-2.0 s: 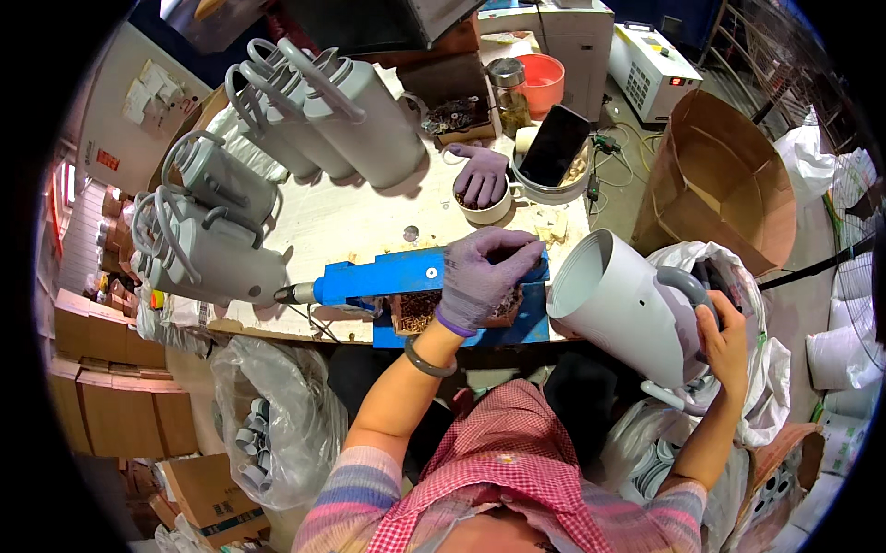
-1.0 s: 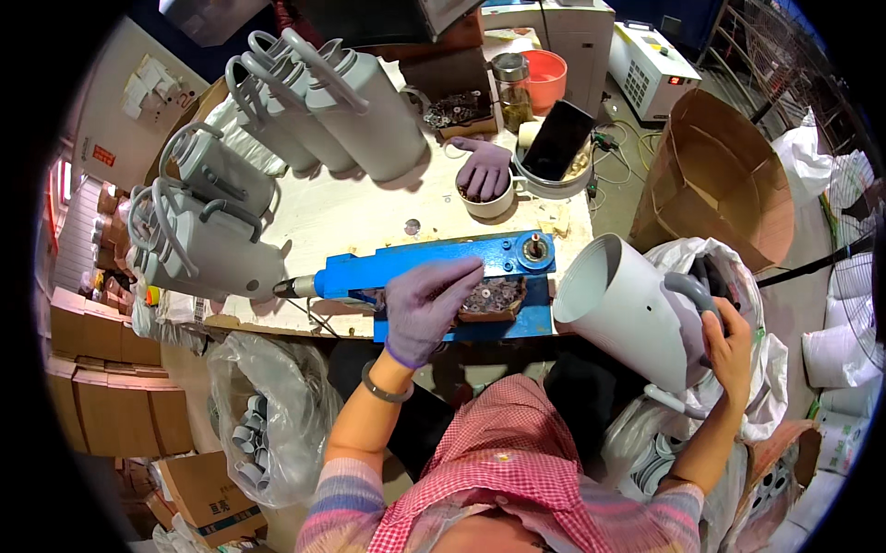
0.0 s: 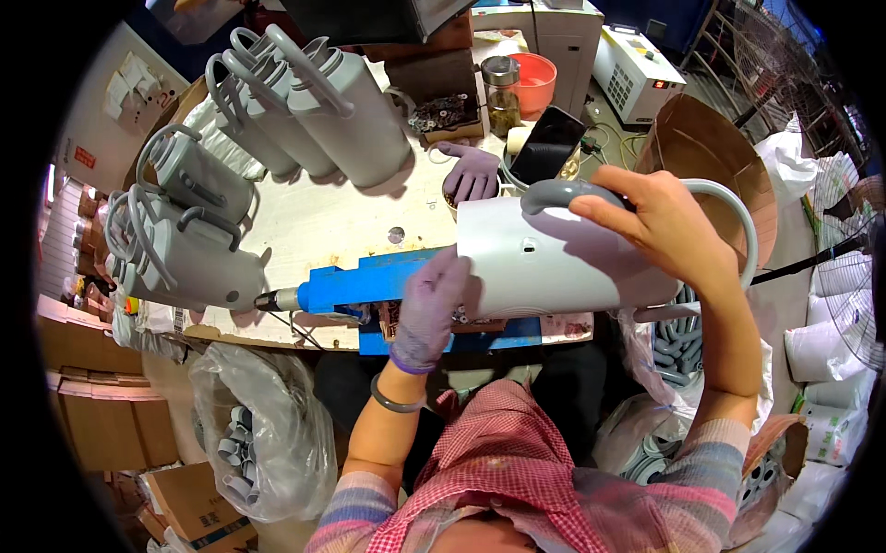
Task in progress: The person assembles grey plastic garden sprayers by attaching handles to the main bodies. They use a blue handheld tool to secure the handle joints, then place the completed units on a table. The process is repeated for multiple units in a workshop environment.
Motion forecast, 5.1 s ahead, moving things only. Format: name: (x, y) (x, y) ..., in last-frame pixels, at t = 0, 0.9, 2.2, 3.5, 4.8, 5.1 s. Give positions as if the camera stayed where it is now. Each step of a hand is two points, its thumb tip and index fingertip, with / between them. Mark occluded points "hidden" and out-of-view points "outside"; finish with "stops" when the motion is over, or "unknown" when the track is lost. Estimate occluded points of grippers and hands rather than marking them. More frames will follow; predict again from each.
grey plastic jug body with loop handle: (565, 257) (534, 257) (489, 265) (477, 235) (542, 459) (524, 420)
left hand: (466, 255)/(483, 249) (504, 265)/(512, 265) (511, 262)/(524, 262) (524, 299)/(521, 267) (454, 418)/(465, 398) (409, 393)/(426, 381)
right hand: (586, 206)/(607, 201) (571, 230)/(604, 241) (577, 228)/(607, 237) (569, 241)/(601, 246) (634, 463)/(647, 465) (639, 474)/(653, 473)

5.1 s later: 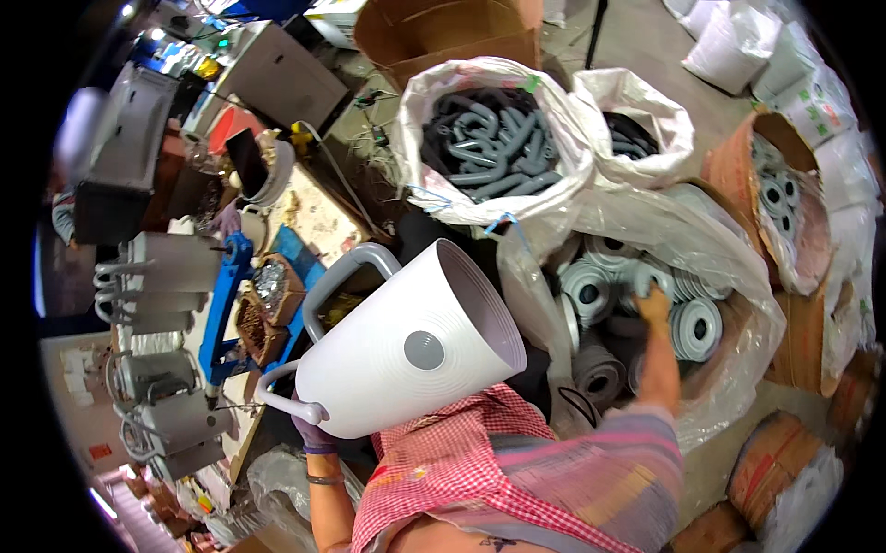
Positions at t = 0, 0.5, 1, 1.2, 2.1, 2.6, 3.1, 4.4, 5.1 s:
grey plastic jug body with loop handle: (401, 346) (365, 345) (272, 415) (267, 465) (209, 464) (210, 459) (204, 467) stops
grey plastic jug body with loop handle: (173, 263) (173, 263) (173, 263) (173, 263) (173, 263) (180, 249) (210, 344) hidden hidden
round grey plastic base cap: (647, 283) (414, 295) (304, 308) (303, 339) hidden hidden hidden hidden hidden
left hand: (300, 390)/(312, 374) (278, 404)/(281, 385) (247, 493)/(237, 477) (239, 550)/(223, 532) (168, 476)/(172, 487) (216, 463)/(216, 492) (212, 457)/(207, 438) (269, 328)/(266, 326) (220, 251)/(222, 247)
right hand: (644, 294)/(659, 281) (438, 374)/(434, 303) (319, 353)/(321, 328) (305, 328)/(303, 337) (245, 431)/(236, 421) (104, 267)/(110, 255) (87, 238)/(98, 261) unknown

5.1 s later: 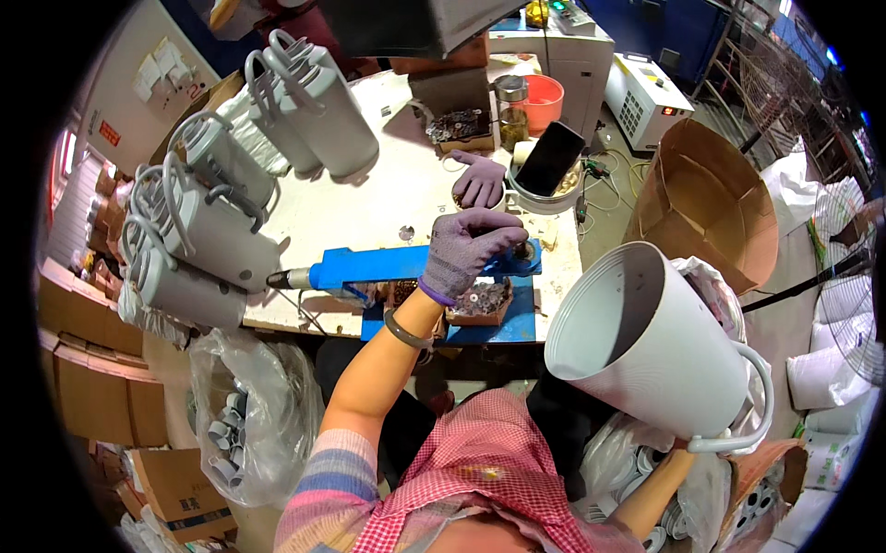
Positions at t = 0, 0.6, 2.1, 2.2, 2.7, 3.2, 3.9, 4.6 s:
left hand: (517, 234)/(516, 227) (486, 306)/(479, 255) (487, 296)/(490, 287) (483, 293)/(487, 284) (459, 268)/(460, 254) (433, 283)/(429, 255) (518, 247)/(520, 227) (489, 269)/(494, 228)

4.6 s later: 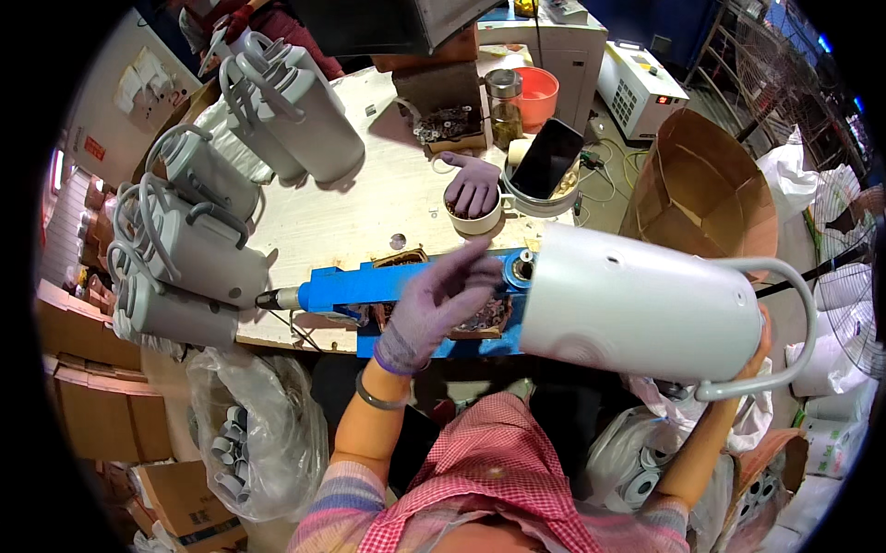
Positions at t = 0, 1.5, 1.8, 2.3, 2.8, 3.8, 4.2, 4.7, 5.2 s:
grey plastic jug body with loop handle: (637, 307) (427, 282) (427, 286) (430, 264) (446, 264) (452, 284) (446, 285) (444, 284) (424, 287)
dark grey curved side handle: hidden (676, 293) (731, 317) (721, 402) (726, 395) (436, 171) (425, 209) (420, 217) (421, 226)
left hand: (488, 293)/(491, 243) (342, 338)/(337, 332) (339, 335)/(337, 329) (327, 305)/(331, 293) (343, 296)/(349, 287) (375, 309)/(380, 305) (379, 313)/(380, 312) (381, 316)/(382, 317) (385, 321)/(389, 315)
right hand: (751, 323)/(750, 302) (666, 299)/(681, 302) (721, 334)/(731, 329) (707, 409)/(724, 398) (722, 411)/(731, 395) (467, 184)/(457, 166) (441, 221)/(437, 198) (441, 225)/(437, 202) (440, 230)/(442, 209)

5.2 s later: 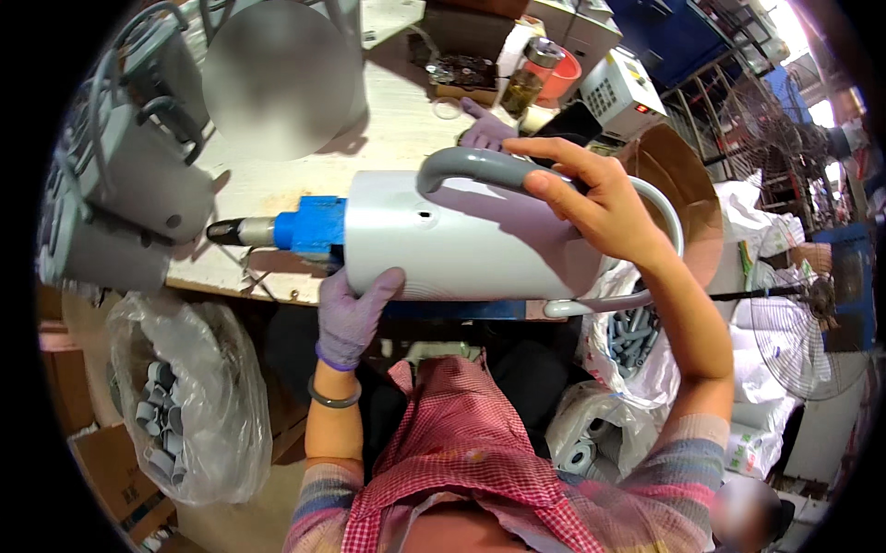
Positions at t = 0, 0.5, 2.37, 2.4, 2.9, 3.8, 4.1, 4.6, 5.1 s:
grey plastic jug body with loop handle: (468, 238) (486, 240) (622, 292) (622, 291) (618, 289) (616, 304) (618, 295) (631, 248) (597, 253)
dark grey curved side handle: (496, 169) (520, 143) (673, 280) (673, 280) (662, 277) (668, 290) (668, 284) (661, 207) (618, 218)
left hand: (397, 272)/(392, 264) (350, 275)/(347, 249) (557, 220)/(552, 212) (558, 219)/(553, 212) (561, 230)/(564, 212) (536, 255)/(545, 235) (556, 230)/(579, 212) (523, 224)/(523, 186) (528, 232)/(520, 240)
right hand: (530, 181)/(517, 157) (521, 170)/(536, 152) (677, 293)/(679, 286) (676, 293)/(678, 287) (666, 292)/(668, 285) (669, 304)/(670, 305) (670, 297)/(673, 300) (668, 218)/(671, 224) (618, 212)/(632, 226)

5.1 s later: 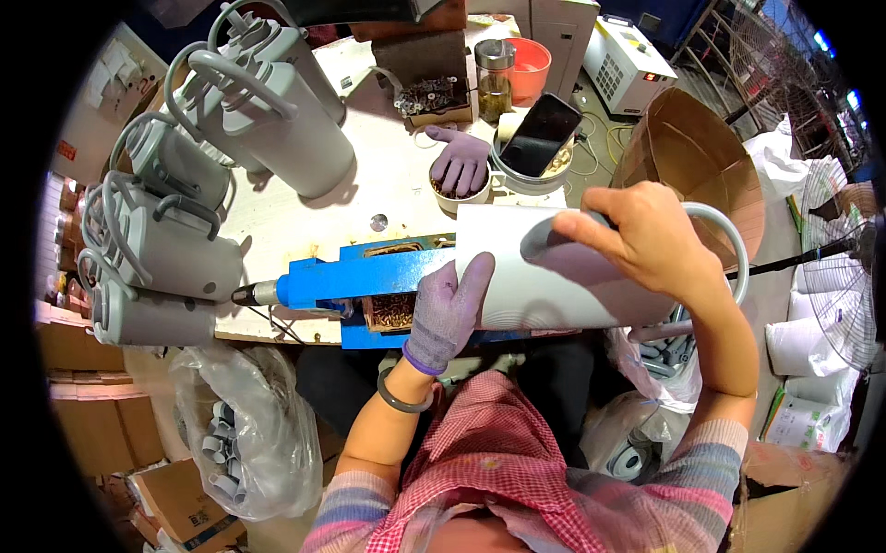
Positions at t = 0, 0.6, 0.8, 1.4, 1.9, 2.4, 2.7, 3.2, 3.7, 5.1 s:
grey plastic jug body with loop handle: (565, 268) (543, 258) (535, 258) (535, 256) (531, 273) (535, 247) (518, 236) (530, 230) (533, 214) (631, 473)
dark grey curved side handle: (574, 227) (576, 233) (574, 241) (577, 239) (569, 222) (577, 191) (545, 175) (555, 169) (557, 146) (631, 520)
clear plastic bag of grey base caps: (630, 445) (630, 445) (630, 445) (630, 445) (630, 445) (619, 472) (640, 456) (628, 471) stops
left hand: (487, 259)/(492, 264) (496, 261)/(494, 275) (500, 271)/(493, 274) (497, 275)/(499, 268) (481, 245)/(470, 230) (474, 230)/(464, 210) (448, 217)/(436, 198) (451, 216)/(440, 199) (445, 204)/(444, 184) (533, 426)/(553, 410)
right hand: (562, 223)/(602, 229) (576, 228)/(608, 233) (572, 241)/(608, 238) (563, 242)/(604, 232) (566, 265)/(593, 206) (683, 418)/(673, 414) (723, 372)/(728, 374) (649, 467)/(663, 462) (615, 508)/(646, 515) (741, 415)/(734, 368)

